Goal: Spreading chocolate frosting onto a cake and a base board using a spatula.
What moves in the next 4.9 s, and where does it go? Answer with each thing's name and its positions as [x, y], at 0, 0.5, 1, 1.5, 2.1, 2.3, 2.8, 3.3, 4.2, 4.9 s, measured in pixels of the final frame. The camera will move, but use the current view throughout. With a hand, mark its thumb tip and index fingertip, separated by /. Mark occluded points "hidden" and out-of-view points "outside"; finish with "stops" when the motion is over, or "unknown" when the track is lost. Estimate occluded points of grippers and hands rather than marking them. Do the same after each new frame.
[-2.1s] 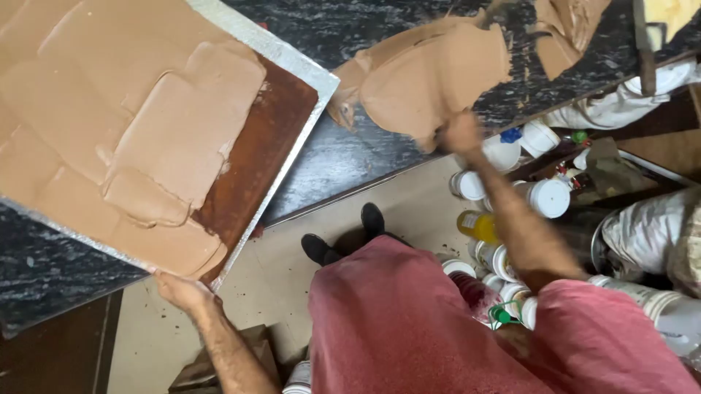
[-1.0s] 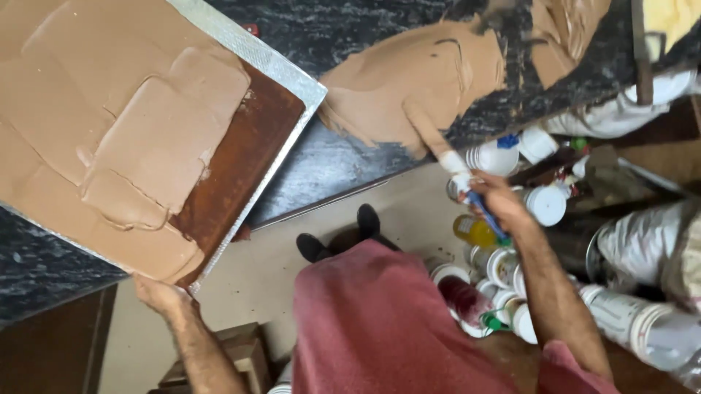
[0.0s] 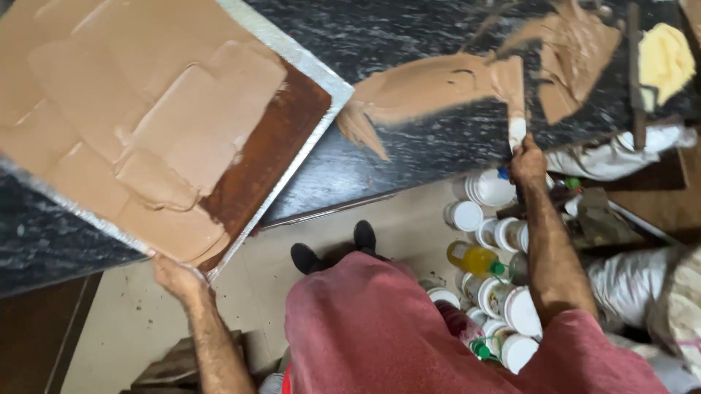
frosted cake on silver board: [145, 104] [155, 126] [169, 132] [167, 114] [167, 142] [165, 147] [195, 136] [186, 148] [198, 153] [172, 150]
blue-handled metal spatula: [517, 126] [377, 181] [455, 147] [443, 186] [484, 162] [438, 184] [359, 149] [316, 145] [281, 195] [349, 155]
left hand: [150, 254]/[166, 239] [148, 252]/[162, 236] [143, 247]/[163, 232] [150, 256]/[157, 239] [155, 260]/[158, 243] [157, 257]/[162, 245] [123, 239]/[144, 224] [39, 280]/[96, 238] [112, 255]/[159, 206] [101, 316]/[152, 246]
right hand: [512, 147]/[515, 135] [393, 205]/[392, 185] [442, 170]/[449, 166] [459, 202]/[452, 200] [500, 193]/[495, 177] [448, 210]/[441, 191] [392, 195]/[383, 167] [376, 190]/[360, 168] [329, 214]/[301, 198] [378, 193]/[367, 171]

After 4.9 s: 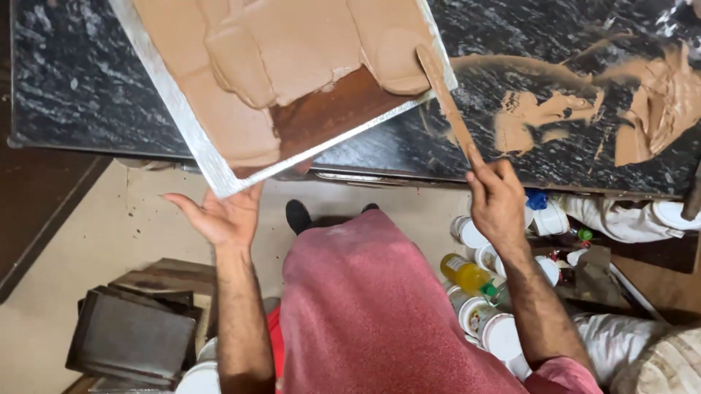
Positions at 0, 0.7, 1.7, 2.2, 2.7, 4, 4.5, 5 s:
frosted cake on silver board: [279, 60] [252, 47] [262, 14] [270, 36] [258, 23] [283, 56] [292, 65] [288, 62]
blue-handled metal spatula: [458, 126] [579, 136] [477, 170] [500, 171] [482, 200] [432, 82] [434, 77] [452, 82]
left hand: [164, 200]/[221, 150] [200, 156]/[224, 137] [217, 153]/[230, 139] [205, 154]/[225, 145] [211, 162]/[220, 148] [227, 152]/[244, 132] [233, 151]/[251, 133] [235, 152]/[252, 134]
right hand: [470, 173]/[471, 147] [565, 182]/[587, 154] [472, 186]/[485, 170] [473, 202]/[503, 174] [498, 216]/[488, 210] [453, 137]/[445, 112] [455, 136]/[443, 107] [462, 125]/[448, 93]

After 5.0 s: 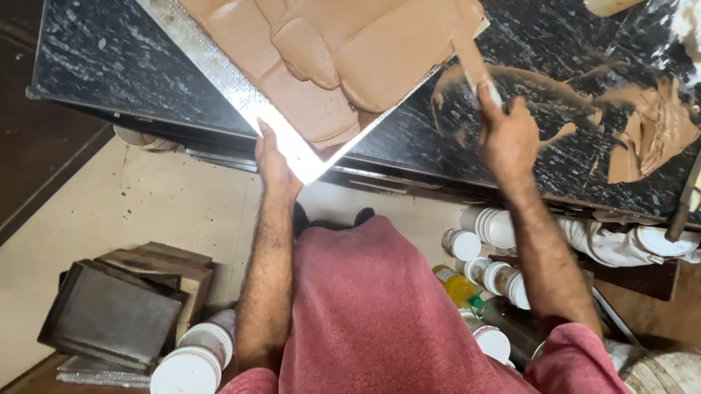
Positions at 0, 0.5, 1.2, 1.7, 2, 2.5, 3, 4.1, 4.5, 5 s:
frosted cake on silver board: [323, 44] [333, 61] [309, 31] [305, 28] [316, 40] [330, 55] [327, 53] [336, 35] [338, 10] outside
blue-handled metal spatula: [479, 77] [379, 148] [479, 88] [483, 90] [444, 73] [343, 143] [476, 105] [476, 95] [537, 62] [489, 7]
left hand: [262, 123]/[278, 110] [280, 129]/[292, 117] [243, 188]/[236, 137] [264, 201]/[268, 155] [274, 204]/[276, 159] [321, 211]/[310, 161] [276, 193]/[271, 150] [358, 206]/[353, 163] [283, 170]/[272, 135] [278, 195]/[276, 144]
right hand: [483, 119]/[474, 87] [406, 186]/[389, 159] [486, 145]/[490, 115] [486, 135]/[485, 102] [458, 126]/[455, 96] [383, 193]/[356, 156] [483, 164]/[488, 136] [482, 149]/[476, 110] [540, 113]/[556, 86] [498, 63]/[503, 37]

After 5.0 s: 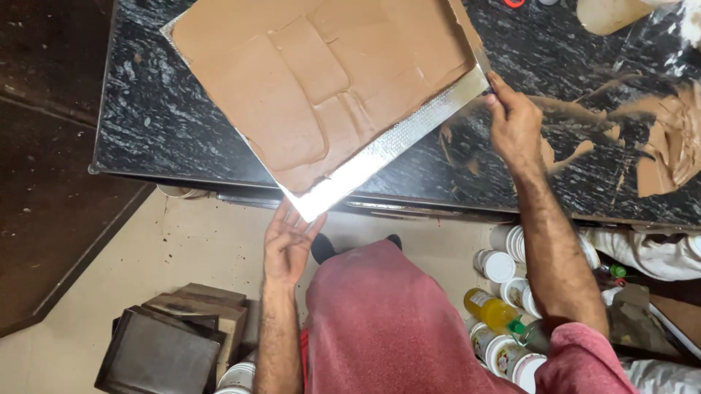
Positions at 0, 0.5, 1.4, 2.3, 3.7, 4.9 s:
frosted cake on silver board: [323, 63] [321, 69] [321, 66] [316, 87] [323, 90] [314, 104]
blue-handled metal spatula: [475, 49] [393, 65] [499, 72] [342, 178] [383, 121] [365, 177]
left hand: [298, 239]/[293, 191] [300, 238]/[295, 187] [299, 237]/[292, 188] [359, 243]/[341, 192] [271, 208]/[289, 188] [351, 217]/[336, 189]
right hand: [491, 97]/[493, 73] [421, 101]/[416, 82] [509, 123]/[510, 98] [390, 205]/[377, 186] [411, 162]/[400, 133] [413, 214]/[398, 186]

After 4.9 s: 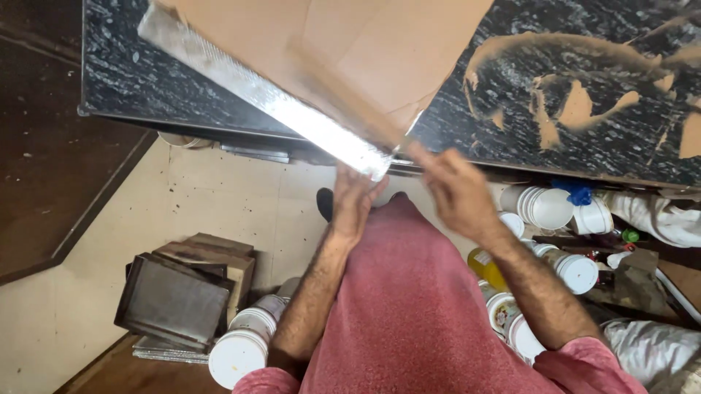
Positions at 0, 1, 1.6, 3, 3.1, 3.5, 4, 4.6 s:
frosted cake on silver board: [329, 42] [338, 38] [337, 43] [348, 17] [333, 20] [321, 27] [290, 51] [304, 5]
blue-handled metal spatula: [383, 129] [475, 54] [430, 95] [577, 82] [609, 111] [696, 161] [672, 173] [565, 168]
left hand: [367, 173]/[350, 142] [303, 211]/[295, 161] [370, 211]/[362, 164] [288, 145]/[305, 129] [287, 141]/[297, 126] [255, 133]/[261, 121] [226, 149]/[238, 132] [254, 136]/[259, 130]
right hand: [434, 173]/[420, 140] [489, 115]/[483, 80] [462, 139]/[454, 123] [545, 157]/[571, 116] [567, 165]/[595, 129] [680, 211]/[695, 187] [673, 195]/[674, 177] [608, 179]/[609, 150]

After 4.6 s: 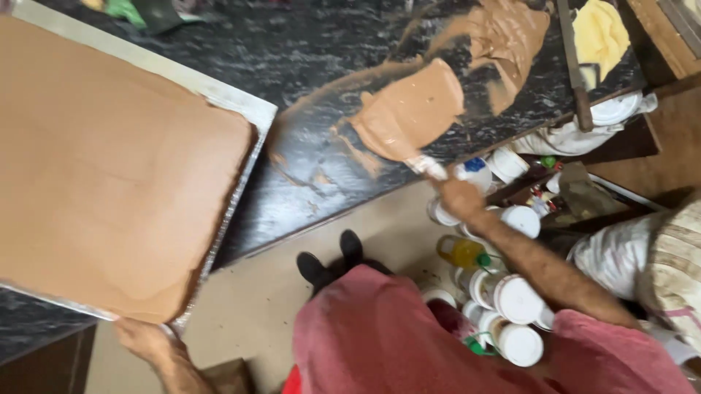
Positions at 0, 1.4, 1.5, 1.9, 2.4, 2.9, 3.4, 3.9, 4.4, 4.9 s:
frosted cake on silver board: [104, 175] [123, 168] [119, 167] [120, 167] [113, 163] [114, 160] [116, 163] [109, 160] [105, 176] [95, 165]
blue-handled metal spatula: [422, 163] [468, 120] [415, 143] [403, 155] [384, 181] [425, 172] [466, 137] [442, 157] [406, 165] [416, 174]
left hand: [115, 312]/[126, 297] [111, 313]/[112, 303] [112, 312]/[111, 302] [105, 314]/[115, 300] [112, 318]/[122, 302] [110, 315]/[129, 299] [118, 312]/[138, 295] [113, 310]/[132, 293] [124, 311]/[133, 297] [119, 314]/[138, 297]
right hand: [458, 154]/[443, 132] [456, 156]/[455, 151] [422, 169]/[420, 164] [439, 163]/[440, 161] [412, 198]/[416, 192] [440, 199]/[433, 185] [459, 173]/[460, 157] [459, 171]/[451, 181] [434, 184]/[428, 171] [459, 183]/[453, 166]

